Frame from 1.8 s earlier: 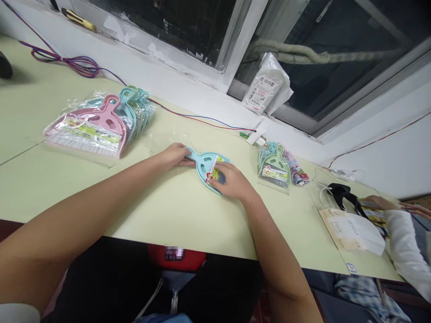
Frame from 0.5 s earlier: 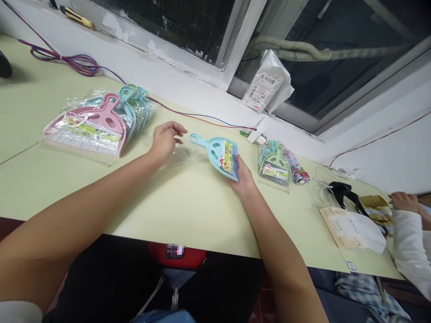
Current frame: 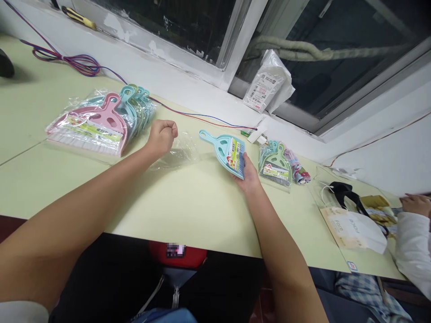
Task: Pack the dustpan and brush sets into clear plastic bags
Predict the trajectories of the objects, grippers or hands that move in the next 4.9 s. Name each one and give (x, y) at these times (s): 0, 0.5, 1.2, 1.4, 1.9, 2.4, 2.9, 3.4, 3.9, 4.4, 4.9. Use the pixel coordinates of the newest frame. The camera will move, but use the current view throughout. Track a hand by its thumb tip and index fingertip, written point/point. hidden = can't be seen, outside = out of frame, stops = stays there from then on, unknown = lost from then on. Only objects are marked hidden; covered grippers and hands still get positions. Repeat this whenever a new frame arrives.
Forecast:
blue dustpan and brush set: (228, 153) (228, 153) (228, 153) (228, 153) (221, 157) (219, 159) (213, 162) stops
clear plastic bag: (175, 153) (178, 153) (181, 158) (180, 158) (180, 154) (173, 147) (180, 151) (187, 158) (189, 156) (192, 156) (194, 156)
left hand: (174, 134)/(172, 137) (179, 152)/(187, 148) (188, 160)/(189, 163) (188, 159)/(188, 160) (186, 150)/(190, 140) (191, 143)/(196, 139) (203, 149)/(208, 147) (194, 127)/(194, 122) (189, 136)/(190, 139) (191, 140)/(193, 142) (191, 139)/(195, 143)
right hand: (244, 153)/(235, 152) (244, 153)/(236, 151) (243, 153)/(236, 152) (243, 153)/(235, 153) (236, 155)/(229, 155) (233, 155)/(228, 156) (224, 157)/(220, 157) (225, 157)/(220, 157) (227, 156)/(223, 157) (231, 160)/(224, 159) (230, 162)/(223, 159)

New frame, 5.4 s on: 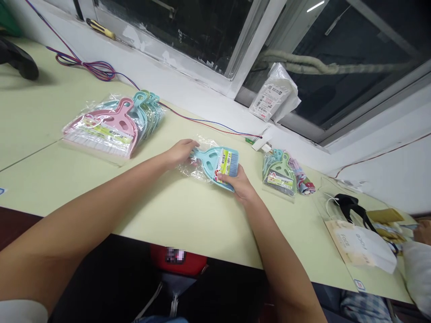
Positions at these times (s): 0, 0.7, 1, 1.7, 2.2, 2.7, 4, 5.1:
blue dustpan and brush set: (218, 165) (219, 165) (219, 164) (221, 163) (225, 160) (225, 159) (219, 157) (218, 157)
clear plastic bag: (201, 161) (202, 159) (202, 159) (203, 156) (201, 156) (205, 153) (209, 155) (211, 155)
left hand: (199, 144)/(202, 147) (203, 142)/(204, 145) (205, 142)/(205, 145) (204, 140)/(208, 142) (200, 135)/(196, 137) (201, 138)/(202, 145) (198, 140)/(199, 142) (196, 141)/(196, 142)
right hand: (218, 175)/(228, 163) (219, 171)/(230, 162) (218, 173)/(231, 161) (221, 170)/(232, 161) (225, 166)/(234, 161) (227, 166)/(237, 158) (235, 161)/(229, 162) (235, 162)/(232, 162)

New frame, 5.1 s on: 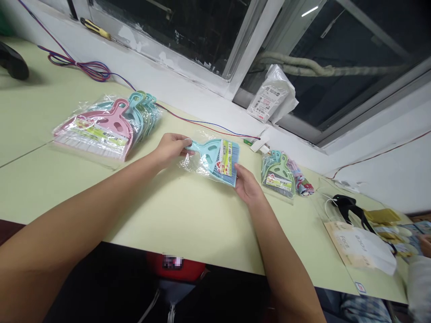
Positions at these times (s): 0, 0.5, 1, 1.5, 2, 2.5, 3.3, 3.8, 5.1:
blue dustpan and brush set: (216, 159) (218, 159) (218, 157) (214, 155) (212, 157) (211, 162) (212, 158) (217, 184) (291, 194)
clear plastic bag: (209, 157) (210, 157) (211, 157) (215, 158) (215, 160) (215, 165) (215, 161) (217, 187) (292, 199)
left hand: (194, 142)/(193, 143) (195, 143)/(194, 143) (194, 141)/(193, 142) (192, 139)/(188, 140) (191, 142)/(189, 142) (191, 146)/(189, 145) (190, 142)/(188, 141) (202, 155)/(200, 156) (205, 163)/(201, 165)
right hand: (234, 164)/(230, 164) (229, 171)/(227, 164) (236, 165)/(233, 165) (239, 164)/(239, 168) (237, 166)/(237, 170) (252, 161)/(252, 162) (256, 161)/(255, 164) (196, 162)/(204, 159) (278, 172)/(289, 175)

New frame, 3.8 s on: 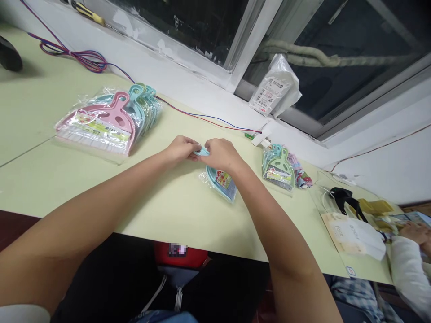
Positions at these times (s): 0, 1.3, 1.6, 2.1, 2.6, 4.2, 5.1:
blue dustpan and brush set: (220, 178) (290, 187) (298, 191) (283, 183) hidden (284, 183) (284, 183)
clear plastic bag: (220, 180) (291, 192) (300, 195) (283, 187) hidden (284, 187) (284, 187)
pink dustpan and brush set: (102, 124) (102, 124) (102, 124) (102, 124) (102, 124) (102, 124) (123, 128)
clear plastic bag: (98, 129) (98, 129) (98, 129) (98, 129) (98, 129) (98, 129) (122, 135)
colorful paper label card: (102, 127) (102, 127) (102, 127) (102, 127) (102, 127) (102, 127) (122, 134)
left hand: (205, 149)/(203, 151) (207, 157)/(203, 159) (207, 157)/(203, 159) (206, 158)/(203, 161) (206, 158)/(204, 161) (189, 132)/(191, 126) (126, 101)/(114, 101)
right hand: (199, 156)/(206, 154) (279, 165)/(289, 169) (289, 165)/(301, 166) (280, 165)/(288, 166) unknown

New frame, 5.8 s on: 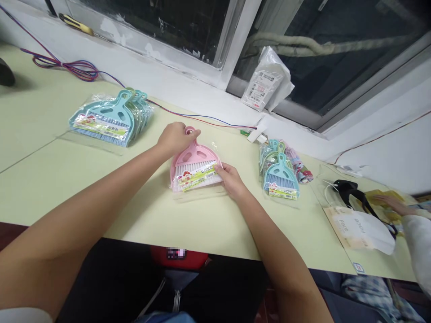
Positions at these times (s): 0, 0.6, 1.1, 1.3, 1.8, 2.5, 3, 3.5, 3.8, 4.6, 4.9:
pink dustpan and brush set: (195, 165) (197, 168) (194, 170) (193, 171) (193, 168) (192, 161) (198, 165) (199, 165) (202, 165) (228, 160) (240, 156)
clear plastic bag: (197, 171) (198, 174) (195, 175) (194, 176) (194, 173) (195, 165) (198, 167) (198, 167) (197, 166) (184, 155) (188, 156)
colorful paper label card: (197, 177) (201, 178) (197, 179) (197, 180) (198, 176) (199, 166) (205, 169) (206, 169) (208, 169) (234, 163) (244, 158)
left hand: (198, 133)/(189, 138) (195, 148)/(190, 134) (192, 145)/(186, 132) (190, 142)/(187, 134) (184, 139)/(183, 137) (171, 135)/(176, 136) (176, 138)/(180, 144) (177, 139)/(180, 147) (189, 142)/(184, 144) (177, 143)/(172, 140) (171, 150)/(170, 134)
right hand: (214, 165)/(210, 166) (216, 164)/(213, 166) (214, 166)/(209, 166) (214, 166)/(209, 166) (216, 168)/(213, 164) (214, 168)/(214, 173) (212, 168)/(210, 166) (213, 169)/(212, 166) (215, 168)/(214, 164) (236, 163)/(238, 158) (247, 159)/(250, 155)

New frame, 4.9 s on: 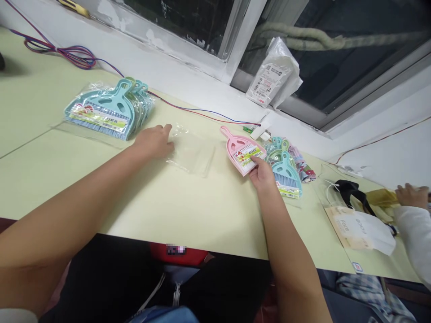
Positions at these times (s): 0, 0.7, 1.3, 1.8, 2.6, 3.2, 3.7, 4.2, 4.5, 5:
pink dustpan and brush set: (243, 153) (239, 154) (238, 154) (237, 155) (234, 156) (215, 156) (194, 135) (197, 138) (202, 146) (214, 176)
clear plastic bag: (190, 151) (189, 153) (190, 155) (192, 156) (189, 148) (173, 150) stops
colorful paper label card: (248, 154) (245, 157) (243, 156) (242, 157) (239, 158) (224, 159) (232, 160) (235, 152) stops
left hand: (173, 145)/(171, 128) (186, 144)/(179, 127) (202, 153)/(200, 140) (206, 151)/(206, 140) (193, 152)/(190, 140) (203, 138)/(202, 140) (180, 123)/(181, 124) (183, 125)/(184, 126) (190, 132)/(191, 134) (216, 154)/(216, 157)
right hand: (250, 156)/(254, 152) (246, 157)/(249, 153) (245, 158)/(249, 154) (245, 158)/(248, 154) (242, 159)/(244, 155) (228, 160)/(228, 156) (236, 159)/(238, 157) (222, 166)/(223, 158) (238, 157)/(239, 150) (217, 166)/(216, 153)

